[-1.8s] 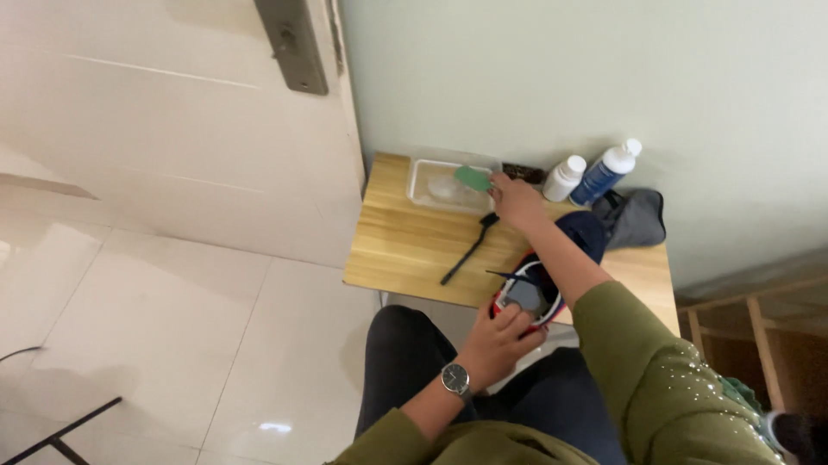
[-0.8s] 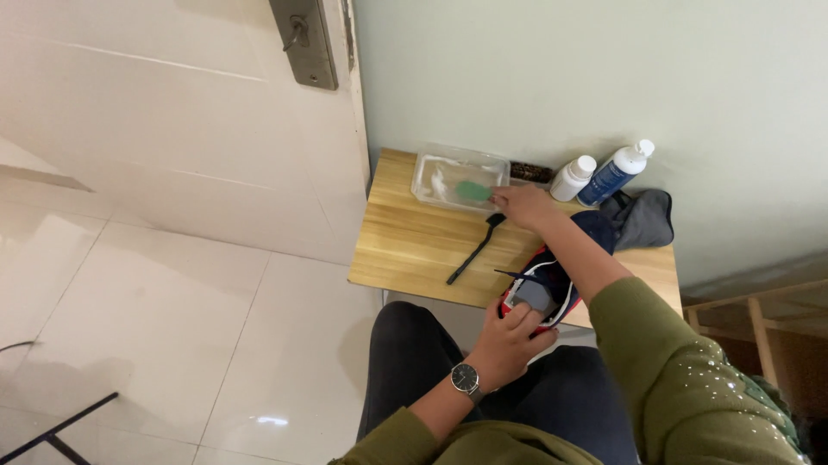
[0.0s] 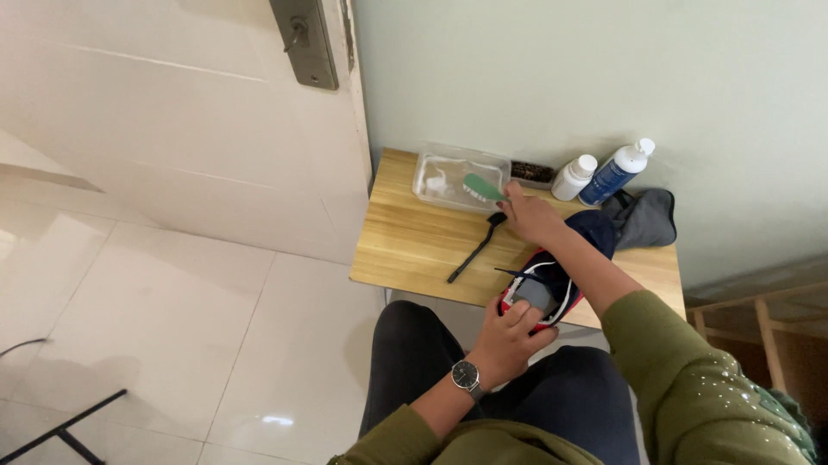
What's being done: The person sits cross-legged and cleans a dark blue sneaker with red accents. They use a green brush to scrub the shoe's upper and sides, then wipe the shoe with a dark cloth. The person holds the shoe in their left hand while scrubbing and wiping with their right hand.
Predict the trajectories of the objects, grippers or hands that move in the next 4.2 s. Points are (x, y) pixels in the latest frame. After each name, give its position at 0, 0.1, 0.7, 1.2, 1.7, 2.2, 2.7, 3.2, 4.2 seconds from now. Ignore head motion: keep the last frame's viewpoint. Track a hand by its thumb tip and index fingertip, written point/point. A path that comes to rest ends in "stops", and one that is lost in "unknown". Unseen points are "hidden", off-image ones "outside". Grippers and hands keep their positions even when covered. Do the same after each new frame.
green scrub brush: (492, 192) (495, 189) (499, 186) (498, 193) (508, 186) (620, 291) (612, 303) (621, 300) (581, 314)
dark blue sneaker with red stripes: (554, 273) (555, 274) (559, 279) (560, 274) (567, 270) (576, 282) (583, 285) stops
left hand: (526, 335)/(550, 331) (526, 335)/(550, 332) (533, 332)/(549, 334) (532, 330)/(555, 333) (529, 317)/(548, 312) (532, 334)/(525, 277) (539, 345)/(535, 285) (536, 343)/(539, 287) (534, 345)/(545, 300)
right hand: (502, 205)/(510, 199) (503, 202)/(511, 196) (509, 204)/(517, 187) (509, 207)/(508, 194) (522, 196)/(520, 201) (623, 291)/(633, 293) (614, 305)/(634, 306) (622, 300)/(637, 304) (583, 314)/(599, 315)

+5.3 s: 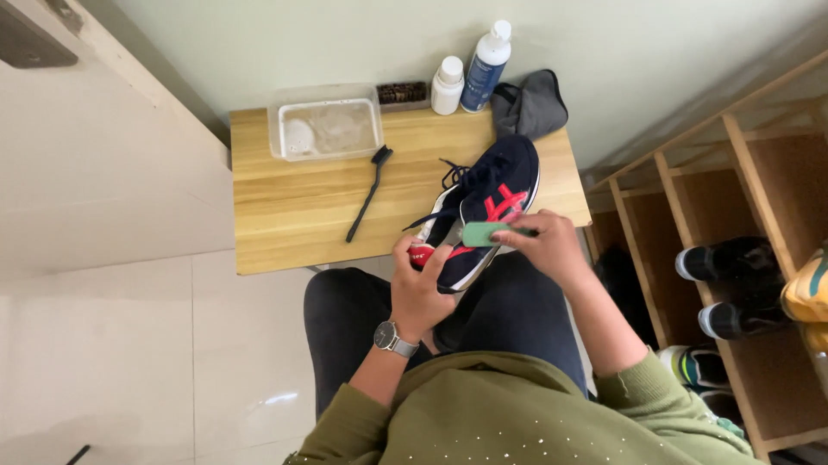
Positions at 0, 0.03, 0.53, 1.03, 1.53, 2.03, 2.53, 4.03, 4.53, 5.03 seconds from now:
green scrub brush: (497, 234) (497, 230) (496, 222) (525, 190) (532, 188) (533, 195) (496, 232) (521, 184) (502, 210) (526, 210)
dark blue sneaker with red stripes: (480, 213) (481, 212) (479, 209) (481, 211) (488, 213) (486, 213) (481, 206) (464, 200) (464, 214) (466, 218)
left hand: (442, 276)/(452, 249) (441, 276)/(450, 249) (437, 273)/(454, 249) (437, 275)/(462, 254) (437, 275)/(465, 257) (430, 271)/(456, 253) (430, 274)/(442, 243) (434, 278)/(423, 233) (418, 286)/(412, 235) (408, 278)/(415, 245)
right hand: (508, 224)/(518, 220) (501, 232)/(511, 227) (500, 228)/(508, 223) (522, 196)/(537, 194) (530, 190)/(546, 190) (533, 200)/(548, 203) (496, 233)/(508, 230) (524, 186)/(538, 190) (510, 206)/(520, 202) (525, 213)/(539, 209)

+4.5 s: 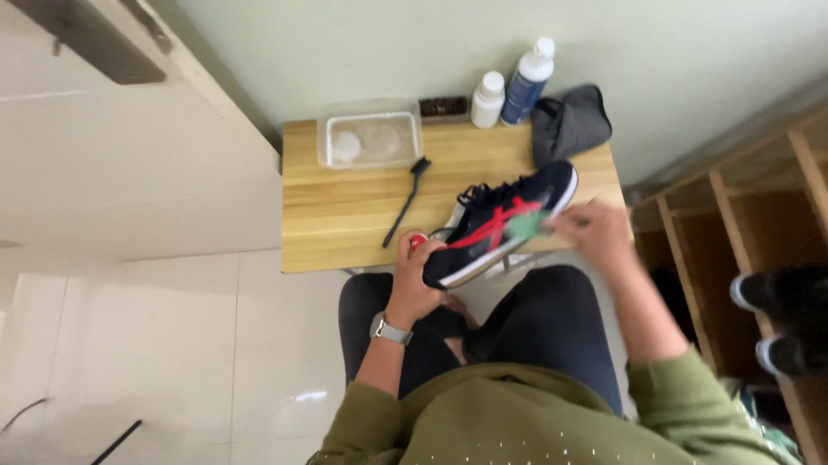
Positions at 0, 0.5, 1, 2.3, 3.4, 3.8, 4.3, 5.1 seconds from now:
green scrub brush: (536, 225) (561, 226) (575, 209) (582, 201) (595, 197) (616, 191) (611, 186) (584, 204)
dark blue sneaker with red stripes: (497, 226) (498, 230) (513, 222) (515, 207) stops
left hand: (447, 294)/(445, 244) (438, 286)/(446, 254) (438, 271)/(466, 253) (509, 179)/(513, 186) (504, 181)/(531, 180) (509, 185)/(531, 184) (518, 184)/(532, 186) (523, 181)/(535, 186)
right hand: (545, 221)/(555, 218) (560, 228)/(575, 225) (571, 209)/(584, 216) (582, 203)/(590, 210) (601, 206)/(609, 217) (613, 200)/(620, 210) (609, 195)/(618, 205) (581, 210)/(594, 219)

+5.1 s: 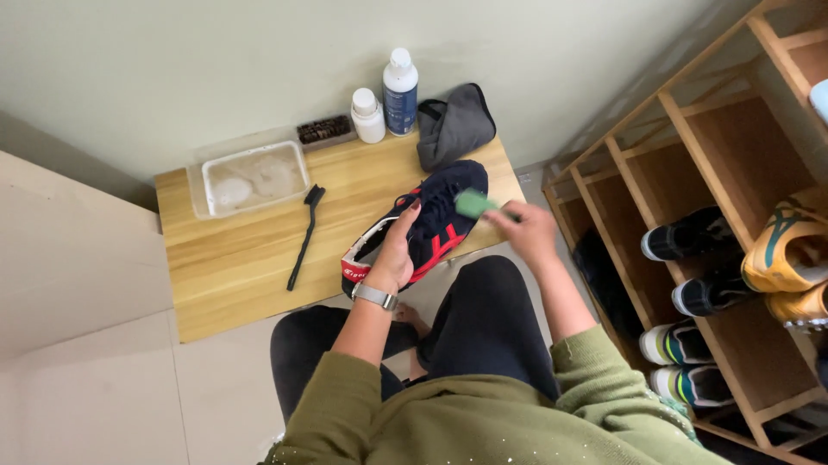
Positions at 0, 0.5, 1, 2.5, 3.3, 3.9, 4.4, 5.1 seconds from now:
green scrub brush: (485, 207) (507, 208) (496, 217) (497, 220) (482, 223) (467, 247) (514, 208) (491, 234)
left hand: (416, 198)/(433, 199) (419, 203)/(428, 206) (429, 211)/(435, 212) (437, 210)/(440, 203) stops
right hand: (483, 214)/(497, 219) (509, 208)/(520, 201) (496, 220)/(511, 208) (504, 223)/(521, 216) (478, 223)/(492, 225) (463, 249)/(479, 249) (511, 210)/(524, 216) (486, 237)/(505, 232)

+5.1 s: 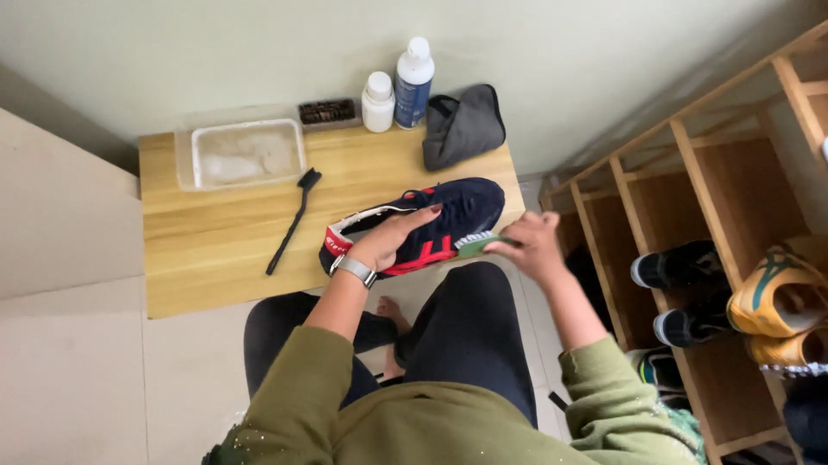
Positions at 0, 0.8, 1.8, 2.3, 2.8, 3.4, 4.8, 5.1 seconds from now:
green scrub brush: (486, 243) (498, 228) (465, 238) (492, 226) (456, 245) (471, 238) (523, 201) (514, 217)
left hand: (436, 210)/(437, 210) (440, 212)/(443, 216) (440, 201)/(443, 204) (440, 195)/(437, 189) (440, 196)/(434, 192) (437, 195)/(435, 189) (436, 196)/(433, 195) (437, 198)/(440, 203)
right hand: (481, 246)/(501, 243) (498, 239)/(512, 212) (462, 246)/(484, 233) (490, 228)/(502, 228) (467, 243)/(477, 242) (463, 243)/(482, 250) (516, 205)/(528, 212) (511, 222)/(529, 220)

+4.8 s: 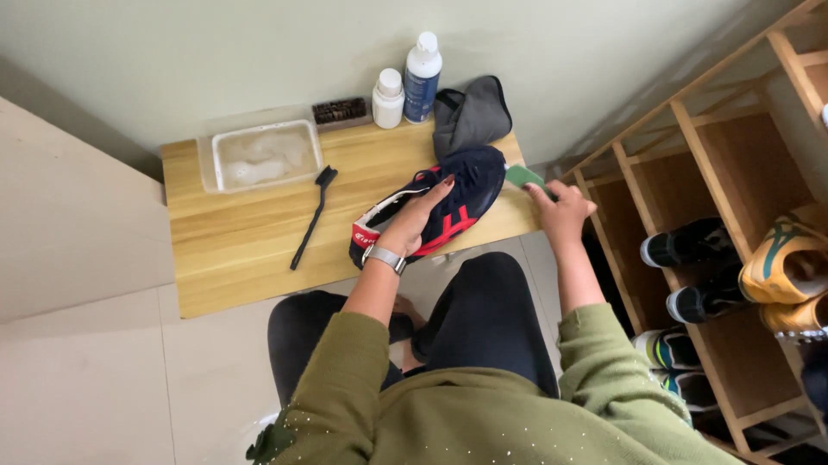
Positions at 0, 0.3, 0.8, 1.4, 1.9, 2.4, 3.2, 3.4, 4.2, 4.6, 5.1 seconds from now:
green scrub brush: (533, 182) (526, 198) (519, 218) (486, 240) (538, 191) (511, 204) (558, 160) (576, 187) (544, 247) (503, 266) (484, 298)
dark blue sneaker with red stripes: (433, 207) (436, 208) (438, 215) (435, 215) (435, 211) (436, 213) (437, 212) (437, 209) (448, 220) (442, 239) (441, 249)
left hand: (451, 180)/(446, 181) (452, 181)/(453, 188) (454, 188)/(457, 197) (455, 187)/(457, 195) (458, 185)/(456, 194) (457, 186)/(458, 194) (457, 185)/(456, 189) (436, 168)/(455, 178) (347, 246)/(424, 204) (349, 264)/(428, 219) (343, 246)/(411, 230)
right hand: (527, 186)/(539, 193) (524, 202)/(541, 200) (517, 226)/(541, 211) (481, 248)/(503, 234) (532, 198)/(553, 197) (512, 213)/(533, 201) (570, 154)/(565, 176) (588, 183)/(577, 206) (559, 242)/(557, 241) (518, 268)/(514, 267) (497, 288)/(509, 280)

